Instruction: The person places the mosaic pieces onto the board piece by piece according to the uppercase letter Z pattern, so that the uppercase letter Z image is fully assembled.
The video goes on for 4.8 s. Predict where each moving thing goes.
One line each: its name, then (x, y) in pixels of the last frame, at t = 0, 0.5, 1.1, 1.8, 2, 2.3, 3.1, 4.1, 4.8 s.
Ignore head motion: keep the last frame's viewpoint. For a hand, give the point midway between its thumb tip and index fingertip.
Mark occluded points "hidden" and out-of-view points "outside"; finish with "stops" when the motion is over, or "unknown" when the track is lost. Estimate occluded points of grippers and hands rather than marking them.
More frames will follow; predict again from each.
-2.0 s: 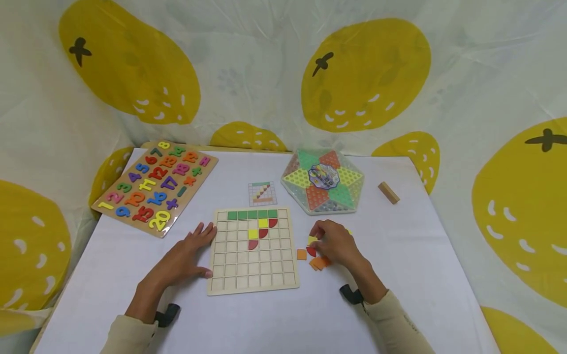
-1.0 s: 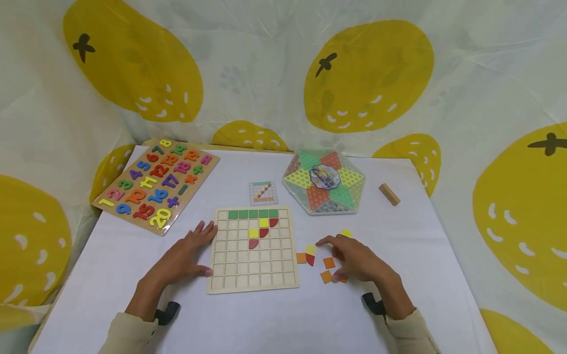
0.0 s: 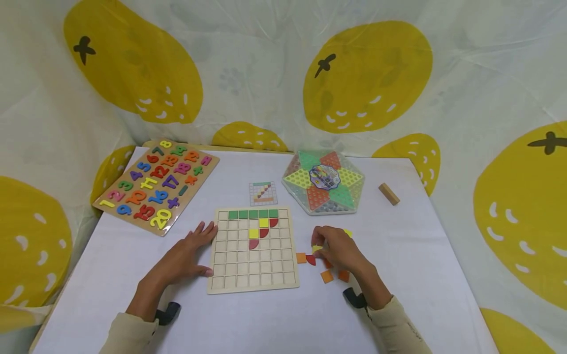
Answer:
yellow square tile: (316, 248) (285, 246) (245, 245) stops
red quarter-circle tile: (311, 260) (311, 260) (311, 260) (311, 260) (311, 260) (311, 260) (310, 258) (255, 254) (242, 256)
right hand: (319, 252) (293, 246) (253, 245) (254, 244) (269, 240) (296, 240) (317, 261) (262, 255) (246, 255)

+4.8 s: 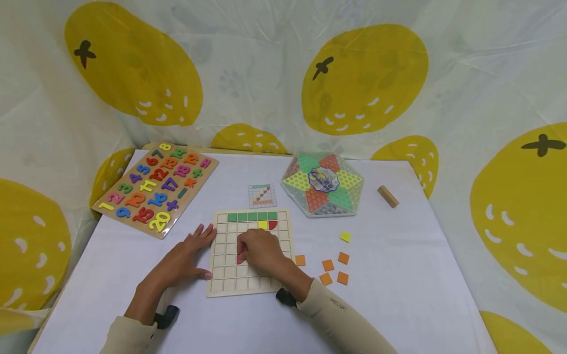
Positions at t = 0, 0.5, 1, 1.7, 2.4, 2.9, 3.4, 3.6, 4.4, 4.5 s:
yellow square tile: (346, 237) (346, 237) (346, 237) (345, 235) (321, 238) (285, 246) (248, 256) (237, 258) (231, 259) (230, 259)
right hand: (245, 257) (252, 253) (294, 246) (351, 236) (328, 238) (292, 246) (255, 255) (244, 257) (239, 259) (244, 257)

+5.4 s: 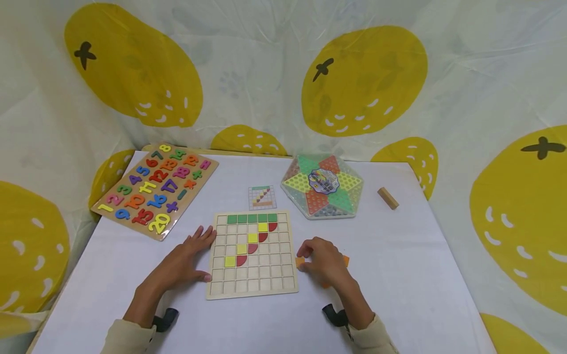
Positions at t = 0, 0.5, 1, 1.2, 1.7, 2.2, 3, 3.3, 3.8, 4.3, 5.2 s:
orange square tile: (299, 262) (297, 259) (264, 266) (251, 268) (231, 272) stops
orange square tile: (328, 267) (328, 267) (328, 267) (328, 267) (328, 267) (328, 267) (328, 267) (328, 267) (323, 267) (292, 264) (241, 274)
right hand: (306, 265) (302, 261) (271, 267) (257, 268) (238, 271) (239, 272) (319, 260) (332, 267) (330, 267) (299, 266) (247, 272)

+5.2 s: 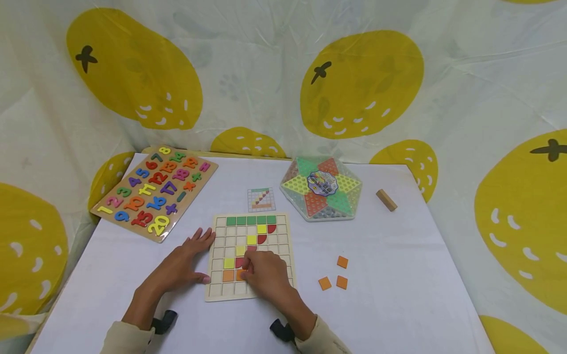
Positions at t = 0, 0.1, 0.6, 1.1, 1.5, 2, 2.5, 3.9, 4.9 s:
orange square tile: (324, 283) (324, 283) (324, 283) (324, 283) (323, 282) (299, 282) (263, 272) (252, 274) (252, 274)
orange square tile: (341, 282) (341, 282) (341, 282) (341, 282) (341, 282) (341, 282) (341, 282) hidden (315, 278)
right hand: (246, 274) (245, 274) (259, 273) (316, 278) (328, 286) (304, 279) (269, 273) (334, 275) (320, 279)

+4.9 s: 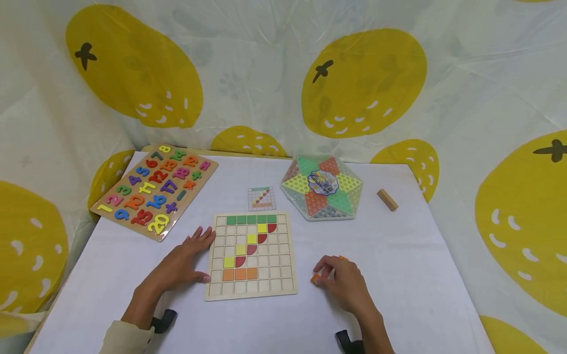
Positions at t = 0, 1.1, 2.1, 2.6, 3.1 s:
orange square tile: (315, 278) (264, 273) stops
orange square tile: (343, 261) (343, 261) (342, 260) (324, 269) hidden
right hand: (320, 279) (270, 271) (350, 264) (329, 269) unknown

